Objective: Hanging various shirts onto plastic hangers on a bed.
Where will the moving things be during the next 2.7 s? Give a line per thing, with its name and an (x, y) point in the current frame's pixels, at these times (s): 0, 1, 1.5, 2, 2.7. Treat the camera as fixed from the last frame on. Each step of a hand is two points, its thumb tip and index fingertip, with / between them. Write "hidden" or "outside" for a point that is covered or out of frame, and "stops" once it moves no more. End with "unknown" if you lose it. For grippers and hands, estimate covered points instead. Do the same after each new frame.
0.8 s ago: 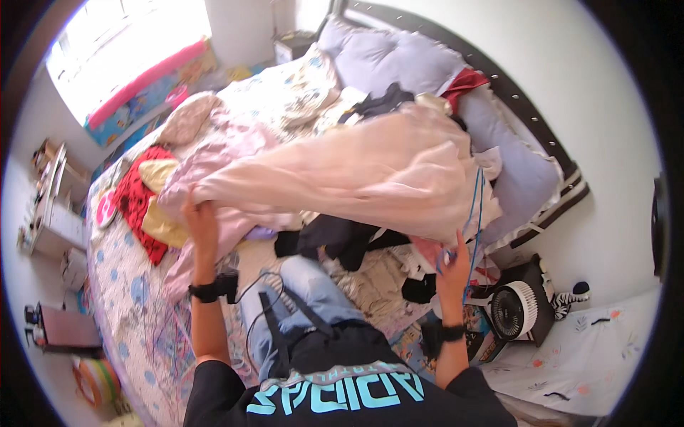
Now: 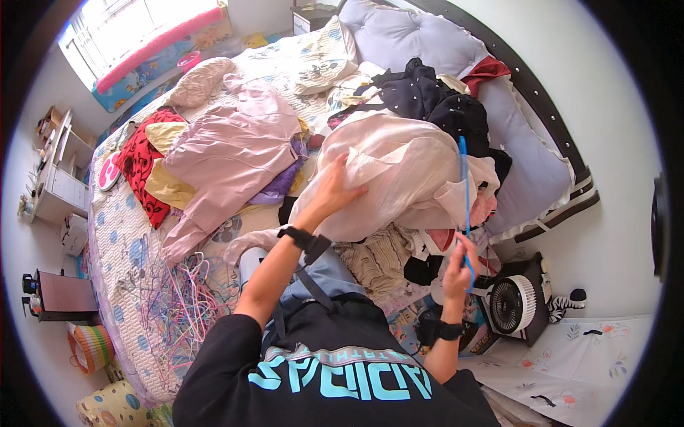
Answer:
pale pink sheer shirt: (385, 176) (334, 219) (335, 227) (328, 249) (319, 262)
blue plastic hanger: (467, 219) (416, 180) (409, 217) (378, 268) (376, 267)
left hand: (361, 180)/(348, 156) (249, 265)/(259, 261) (321, 211)/(331, 206) (287, 209)/(323, 207) (302, 251)/(299, 240)
right hand: (459, 244)/(458, 234) (397, 192)/(395, 175) (391, 230)/(390, 224) (372, 296)/(374, 293) (407, 266)/(399, 260)

